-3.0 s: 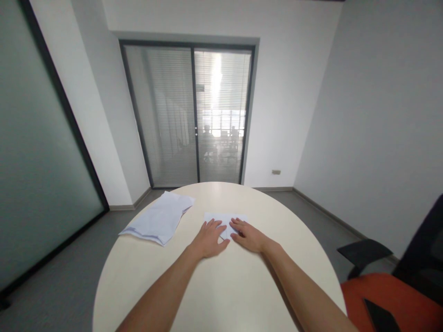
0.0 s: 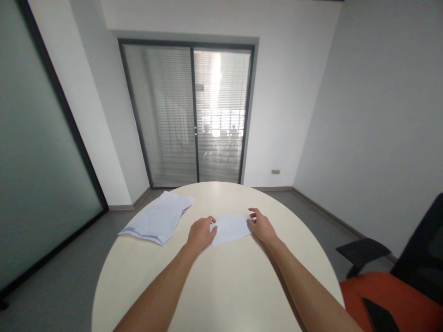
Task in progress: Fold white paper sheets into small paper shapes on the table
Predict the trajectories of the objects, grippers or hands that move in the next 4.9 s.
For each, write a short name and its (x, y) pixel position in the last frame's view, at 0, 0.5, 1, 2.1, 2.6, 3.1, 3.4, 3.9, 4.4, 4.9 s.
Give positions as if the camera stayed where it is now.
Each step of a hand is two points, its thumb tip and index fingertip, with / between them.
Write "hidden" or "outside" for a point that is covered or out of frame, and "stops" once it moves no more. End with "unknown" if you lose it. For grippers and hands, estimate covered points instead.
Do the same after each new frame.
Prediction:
folded white paper sheet: (230, 228) (226, 227) (231, 227) (223, 220) (223, 220) (224, 220) (223, 220) (224, 219) (223, 218) (226, 215)
left hand: (215, 227)/(214, 223) (216, 230)/(223, 226) (217, 233)/(228, 231) (222, 233)/(226, 229) (223, 234)/(226, 230) (222, 233)/(226, 231) (222, 233)/(225, 231) (222, 232)/(225, 232) (219, 230)/(223, 225) (214, 216)/(211, 205)
right hand: (250, 220)/(249, 211) (234, 228)/(230, 225) (241, 224)/(237, 220) (230, 236)/(228, 232) (233, 234)/(228, 231) (233, 230)/(232, 232) (233, 231)/(232, 233) (236, 232)/(228, 231) (234, 225)/(233, 228) (245, 211)/(244, 212)

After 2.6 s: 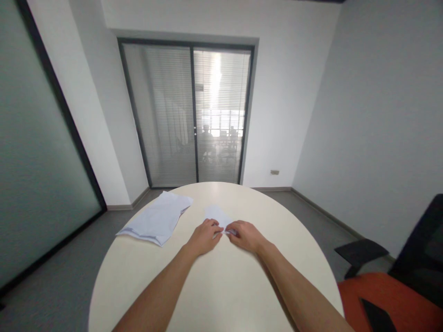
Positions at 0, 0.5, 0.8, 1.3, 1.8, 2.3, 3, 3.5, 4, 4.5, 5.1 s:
left hand: (221, 234)/(225, 230) (221, 234)/(225, 231) (221, 233)/(224, 232) (220, 233)/(224, 232) (217, 230)/(221, 225) (212, 217)/(209, 205) (210, 218)/(210, 206) (208, 219)/(212, 209) (208, 215)/(209, 209) (204, 220)/(209, 220) (204, 223)/(204, 221)
right hand: (231, 234)/(226, 232) (231, 231)/(230, 232) (231, 232)/(230, 234) (234, 232)/(226, 231) (232, 226)/(231, 228) (243, 211)/(242, 213) (247, 209)/(246, 210) (246, 211)/(245, 211) (245, 212)/(244, 209) (244, 224)/(240, 222) (243, 231)/(238, 228)

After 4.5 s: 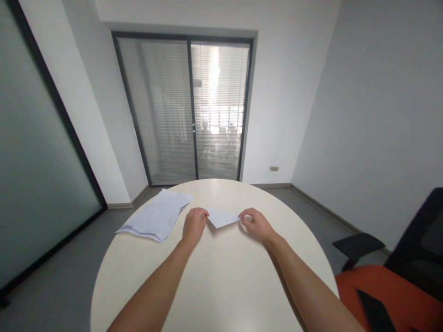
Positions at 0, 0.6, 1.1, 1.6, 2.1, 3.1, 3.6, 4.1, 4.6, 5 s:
folded white paper sheet: (221, 219) (221, 223) (221, 222) (227, 221) (232, 221) (231, 225) stops
left hand: (203, 217)/(208, 216) (204, 219)/(203, 218) (202, 222)/(204, 219) (207, 223)/(211, 221) (215, 227)/(216, 226) (214, 222)/(212, 225) (213, 224)/(210, 224) (214, 221)/(213, 222) (212, 224)/(212, 225) (210, 223)/(210, 214)

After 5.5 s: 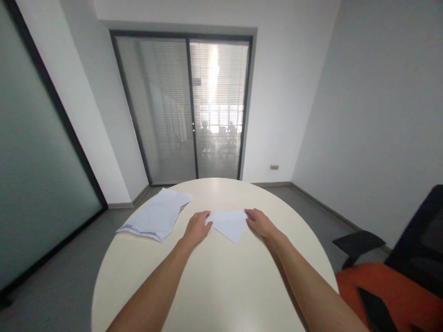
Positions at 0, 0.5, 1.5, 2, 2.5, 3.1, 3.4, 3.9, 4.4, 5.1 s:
left hand: (210, 222)/(210, 213) (210, 222)/(212, 207) (209, 226)/(215, 226) (216, 230)/(218, 226) (216, 220)/(217, 224) (212, 220)/(214, 216) (210, 220)/(212, 215) (210, 218)/(211, 216) (211, 219)/(212, 213) (212, 218)/(214, 218)
right hand: (249, 219)/(244, 211) (249, 220)/(241, 211) (253, 226)/(243, 224) (251, 228)/(241, 224) (248, 225)/(242, 221) (247, 218)/(243, 211) (247, 219)/(243, 209) (247, 217)/(244, 216) (249, 218)/(245, 210) (233, 226)/(228, 221)

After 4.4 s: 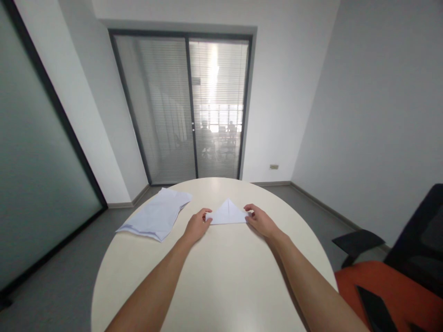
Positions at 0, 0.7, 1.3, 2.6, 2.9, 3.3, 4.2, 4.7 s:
folded white paper sheet: (228, 214) (224, 217) (224, 212) (221, 223) (225, 221) stops
left hand: (210, 219)/(212, 212) (212, 218)/(214, 217) (214, 209)/(212, 202) (224, 212)/(218, 207) (224, 211)/(222, 206) (224, 213)/(221, 206) (217, 215)/(221, 208) (217, 216)/(219, 216)
right hand: (249, 218)/(245, 209) (232, 225)/(227, 220) (234, 219)/(229, 218) (223, 219)/(221, 213) (223, 222)/(223, 210) (226, 218)/(222, 209) (230, 215)/(229, 212) (230, 215)/(228, 213)

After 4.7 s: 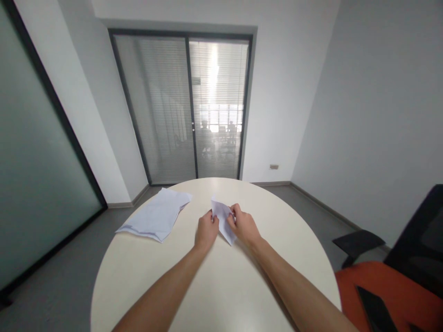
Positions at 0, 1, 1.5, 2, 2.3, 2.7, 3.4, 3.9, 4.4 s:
folded white paper sheet: (224, 220) (225, 215) (224, 218) (222, 217) (222, 217) (222, 214) (225, 222) (227, 227) (230, 228)
left hand: (217, 217)/(219, 217) (211, 210)/(216, 207) (214, 213)/(214, 209) (214, 213)/(211, 213) (215, 212)/(212, 212) (214, 216)/(219, 210) (220, 234)/(224, 232) (226, 237)/(228, 227) (226, 235)/(230, 228)
right hand: (230, 216)/(229, 213) (236, 209)/(232, 203) (234, 213)/(229, 205) (228, 225)/(225, 209) (226, 227)/(221, 212) (231, 217)/(226, 216) (228, 227)/(226, 229) (232, 225)/(227, 217) (235, 221)/(231, 218)

